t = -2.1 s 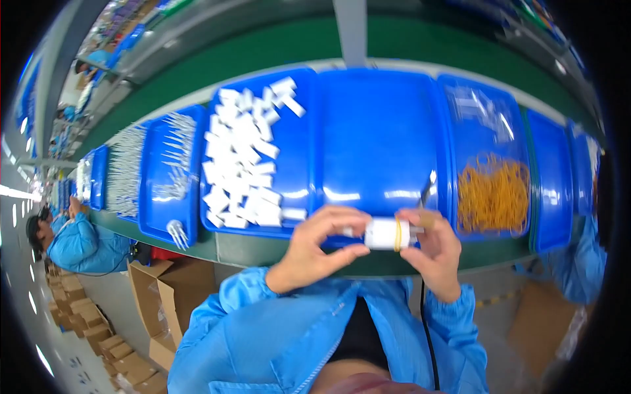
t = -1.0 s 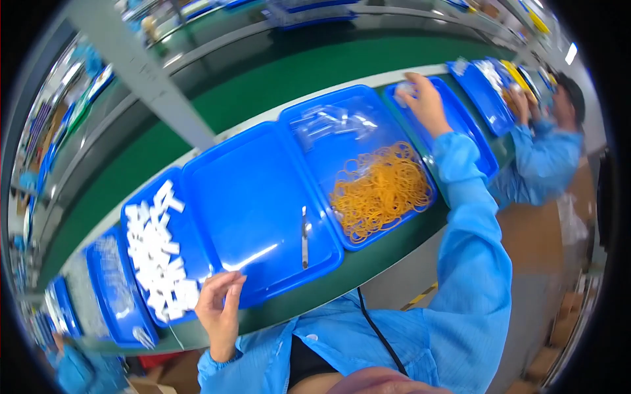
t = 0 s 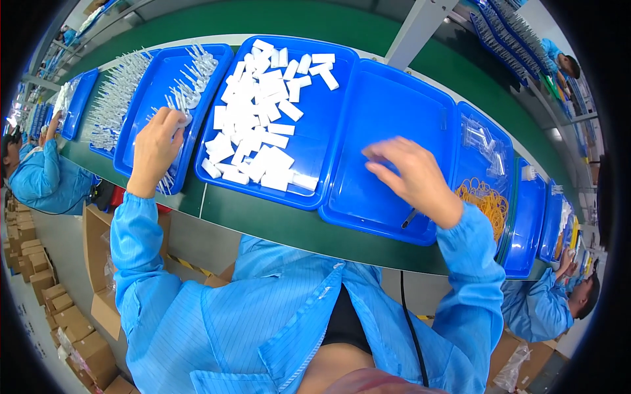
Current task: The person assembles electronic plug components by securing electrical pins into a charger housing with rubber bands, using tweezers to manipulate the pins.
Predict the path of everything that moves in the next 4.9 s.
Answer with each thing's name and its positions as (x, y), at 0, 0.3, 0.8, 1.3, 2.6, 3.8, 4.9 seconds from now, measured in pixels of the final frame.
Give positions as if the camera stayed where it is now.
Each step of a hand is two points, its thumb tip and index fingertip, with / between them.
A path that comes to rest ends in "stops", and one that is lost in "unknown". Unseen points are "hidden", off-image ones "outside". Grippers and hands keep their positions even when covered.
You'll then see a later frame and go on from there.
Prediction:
round white base with pins: (182, 117) (189, 111) (281, 153) (332, 198) (294, 174) (299, 183) (281, 171)
white plastic housing block: hidden hidden (307, 127) (365, 152) (305, 158) (312, 178) hidden
white plastic housing block: hidden hidden hidden hidden (320, 110) (310, 171) hidden
left hand: (178, 129)/(180, 120) (184, 115)/(179, 107) (282, 161)/(278, 144) (323, 205)/(335, 196) (295, 180)/(297, 170) (296, 188)/(295, 172) (287, 179)/(285, 170)
right hand: (374, 165)/(372, 153) (300, 105)/(297, 98) (316, 132)/(310, 120) (376, 144)/(373, 133) (317, 114)/(316, 96) (321, 174)/(318, 156) (327, 117)/(316, 110)

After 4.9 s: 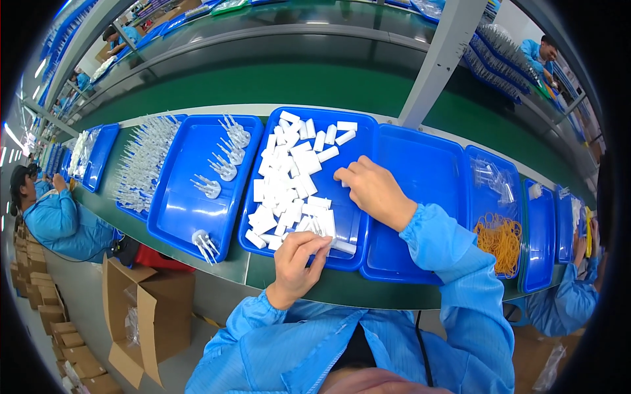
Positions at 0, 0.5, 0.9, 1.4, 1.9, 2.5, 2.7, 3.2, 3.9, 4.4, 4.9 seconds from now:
round white base with pins: (322, 239) (346, 249) (345, 250) (322, 245) (321, 244) (342, 252) (347, 251) (339, 250) (321, 245) (334, 247) (356, 258)
white plastic housing block: hidden (366, 183) (354, 233) (327, 223) (325, 225) hidden hidden hidden hidden hidden hidden
white plastic housing block: hidden (328, 152) (328, 152) (328, 152) (339, 164) (356, 180) (357, 205) (352, 238) (329, 227) (343, 233) (371, 246)
white plastic housing block: (345, 137) (345, 137) (345, 137) (345, 137) (345, 137) (345, 137) (345, 137) (345, 137) (356, 164) (367, 192) (386, 196)
left hand: (327, 245)/(327, 238) (339, 261)/(355, 253) (341, 258)/(353, 250) (324, 248)/(317, 241) (322, 246)/(317, 237) (334, 259)/(346, 251) (337, 262)/(353, 252) (335, 250)/(332, 240) (317, 248)/(316, 238) (331, 252)/(336, 244) (353, 268)/(365, 258)
right hand: (354, 185)/(344, 179) (375, 176)/(368, 163) (365, 230)/(357, 219) (340, 199)/(330, 186) (333, 163)/(326, 155) (356, 175)/(352, 163) (361, 195)/(359, 187) (356, 248)/(354, 229) (350, 142)/(341, 132) (354, 189)/(354, 177) (388, 197)/(379, 175)

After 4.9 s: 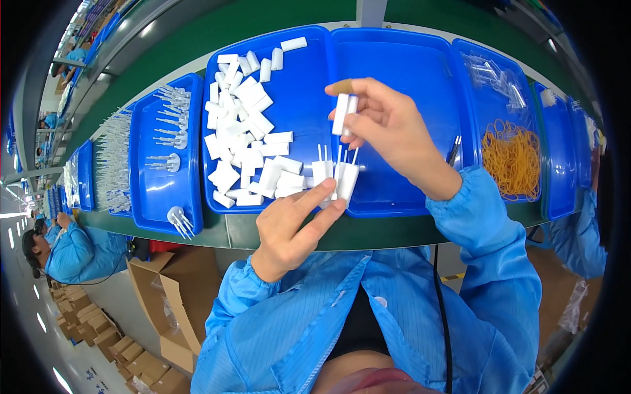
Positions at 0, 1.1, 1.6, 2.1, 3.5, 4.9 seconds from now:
round white base with pins: (330, 199) (327, 187) (320, 178) (341, 181) (381, 174) (378, 186)
white plastic housing block: (345, 115) (342, 170) (346, 164) (364, 174) hidden hidden
left hand: (331, 212)/(340, 199) (336, 206)/(308, 174) (337, 188)/(317, 162) (345, 195)/(329, 169) (386, 182)/(392, 162) (383, 192)/(384, 174)
right hand: (351, 116)/(333, 91) (347, 184)/(346, 159) (580, 245)/(583, 198) unknown

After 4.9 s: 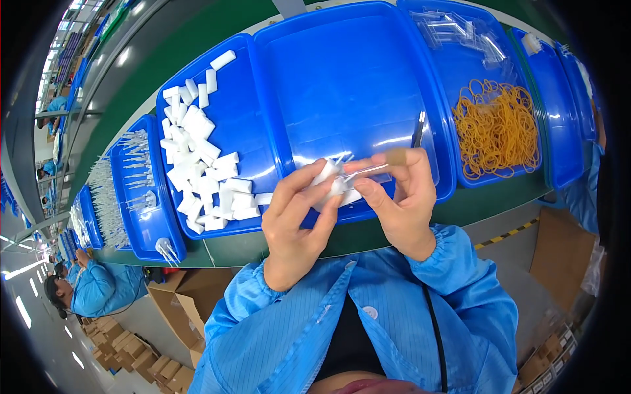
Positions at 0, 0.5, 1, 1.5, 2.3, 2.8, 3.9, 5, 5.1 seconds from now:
round white base with pins: (326, 193) (324, 202) (315, 196) (325, 218) (334, 222) (331, 201) (322, 205) stops
clear plastic sleeve: (367, 177) (363, 174) (351, 167) (351, 196) (358, 205) (357, 189) (353, 195) hidden hidden
clear plastic sleeve: hidden hidden hidden hidden hidden hidden (374, 152) (367, 180) (367, 180)
left hand: (335, 197)/(329, 180) (336, 196)/(333, 182) (325, 188)/(321, 174) (331, 228)/(318, 204) (342, 235)/(325, 192) (348, 207)/(343, 183) (342, 209)/(336, 187) stops
right hand: (357, 184)/(378, 157) (356, 184)/(372, 155) (358, 170)/(363, 150) (368, 182)/(375, 158) (366, 211)/(363, 186) (416, 139)/(409, 116) (378, 152)/(373, 112) (360, 185)/(361, 162) (361, 183)/(362, 161)

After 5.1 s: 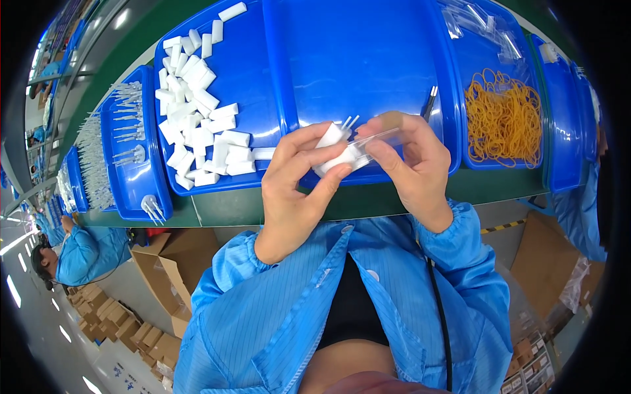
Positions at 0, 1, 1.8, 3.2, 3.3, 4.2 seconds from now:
round white base with pins: (325, 164) (328, 186) (344, 188) (332, 177) (332, 178) (323, 165)
clear plastic sleeve: (377, 143) (374, 166) (369, 177) (359, 164) stops
clear plastic sleeve: hidden hidden hidden (455, 34) (468, 35) (384, 125)
left hand: (348, 169)/(344, 147) (330, 202)/(322, 171) (338, 185)/(339, 150) (339, 168)/(340, 148) (338, 166)/(339, 146) (342, 168)/(337, 144)
right hand: (370, 145)/(373, 122) (389, 155)/(392, 133) (386, 170)/(390, 145) (462, 44)/(454, 21) (474, 51)/(460, 24) (378, 131)/(394, 103)

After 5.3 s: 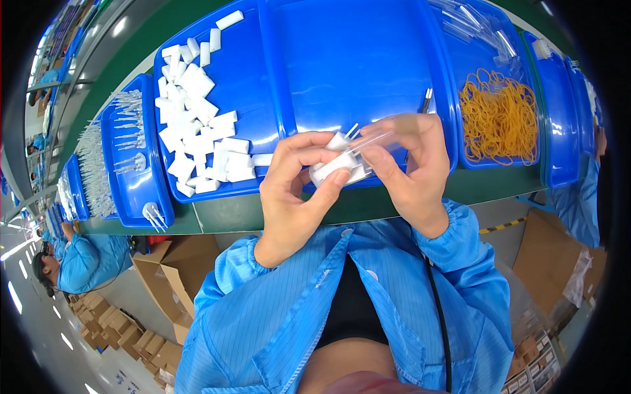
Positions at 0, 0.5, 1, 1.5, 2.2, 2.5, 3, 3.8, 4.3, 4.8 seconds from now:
round white base with pins: (323, 174) (322, 169) (321, 171) (335, 180) (346, 171) (340, 166) (337, 168) (324, 179) (328, 171) (320, 171)
clear plastic sleeve: (373, 144) (377, 146) (372, 153) (366, 167) (375, 165) (367, 162) hidden hidden hidden hidden
clear plastic sleeve: hidden hidden hidden hidden hidden hidden hidden hidden (459, 43) (390, 117)
left hand: (342, 170)/(337, 154) (345, 171)/(338, 148) (343, 175)/(337, 146) (331, 187)/(328, 158) (345, 181)/(346, 146) (349, 177)/(345, 151) (351, 179)/(344, 147) (350, 191)/(343, 167) (348, 180)/(345, 154) (340, 178)/(335, 155)
right hand: (363, 151)/(387, 125) (363, 150)/(387, 123) (360, 156)/(374, 137) (380, 158)/(390, 137) (383, 181)/(391, 152) (410, 151)/(409, 129) (469, 47)/(456, 22) (368, 179)/(367, 168) (467, 50)/(458, 28) (392, 122)/(401, 88)

